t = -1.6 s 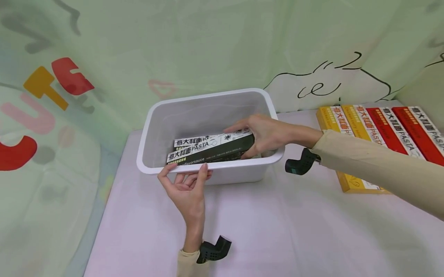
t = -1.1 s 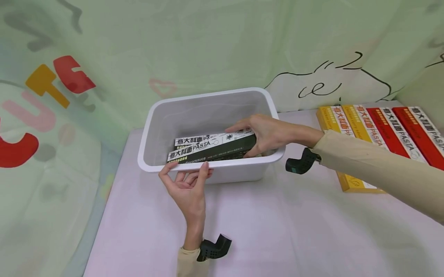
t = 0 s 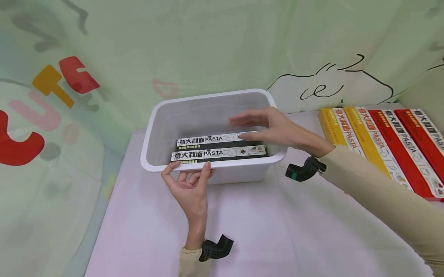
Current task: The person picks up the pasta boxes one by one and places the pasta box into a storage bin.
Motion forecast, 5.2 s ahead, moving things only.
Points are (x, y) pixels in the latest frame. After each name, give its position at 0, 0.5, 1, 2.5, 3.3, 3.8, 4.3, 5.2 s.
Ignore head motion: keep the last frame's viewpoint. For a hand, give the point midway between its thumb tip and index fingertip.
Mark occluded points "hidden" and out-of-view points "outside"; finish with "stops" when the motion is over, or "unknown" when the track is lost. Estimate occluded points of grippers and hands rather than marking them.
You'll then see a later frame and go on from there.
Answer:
yellow pasta box: (342, 137) (342, 137) (342, 137) (353, 154) (352, 152) (347, 148) (346, 147) (351, 155)
right hand: (246, 130) (299, 145) (383, 165) (373, 175) (354, 171) (352, 169) (358, 167) (367, 180)

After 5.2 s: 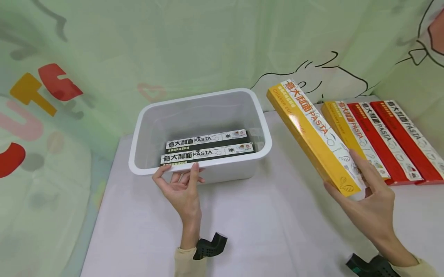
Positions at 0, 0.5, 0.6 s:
yellow pasta box: (316, 138) (263, 108) (251, 105)
right hand: (347, 168) (309, 129) (296, 121)

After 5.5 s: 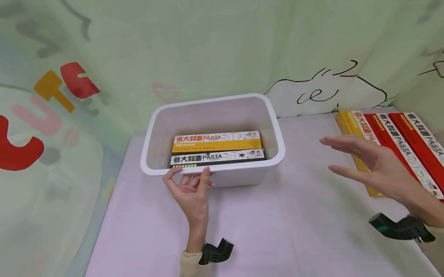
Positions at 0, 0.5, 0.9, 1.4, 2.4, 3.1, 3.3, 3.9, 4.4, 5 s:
yellow pasta box: (365, 148) (365, 148) (365, 148) (369, 152) (365, 149) (362, 148) (360, 150) (340, 139) (253, 129) (224, 148)
right hand: (337, 153) (407, 179) (404, 184) (394, 178) (381, 173) (382, 170) (383, 173) (374, 169) (299, 142) (257, 143)

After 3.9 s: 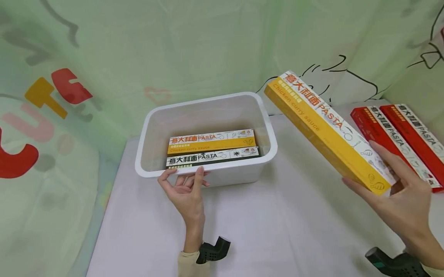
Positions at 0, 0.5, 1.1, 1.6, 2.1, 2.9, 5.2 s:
yellow pasta box: (330, 133) (244, 126) (216, 147) (206, 148) (204, 147) (206, 147) (207, 154)
right hand: (365, 162) (290, 138) (249, 140) (239, 142) (238, 143) (239, 142) (419, 172)

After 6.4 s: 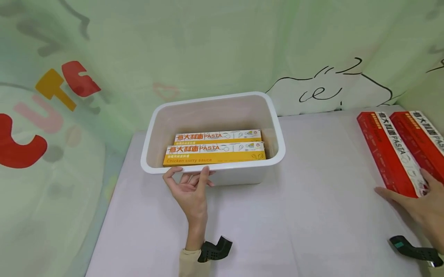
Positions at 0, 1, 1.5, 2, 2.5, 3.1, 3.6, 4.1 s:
red pasta box: (393, 154) (388, 152) (389, 153) (386, 155) (386, 160) (387, 159) (372, 138) (290, 101)
right hand: (416, 184) (417, 179) (424, 174) (421, 178) (421, 186) (424, 184) (414, 163) (339, 108)

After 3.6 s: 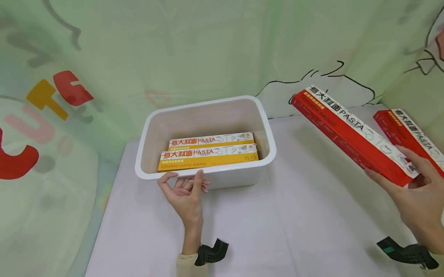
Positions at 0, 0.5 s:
red pasta box: (354, 136) (278, 104)
right hand: (396, 158) (323, 109)

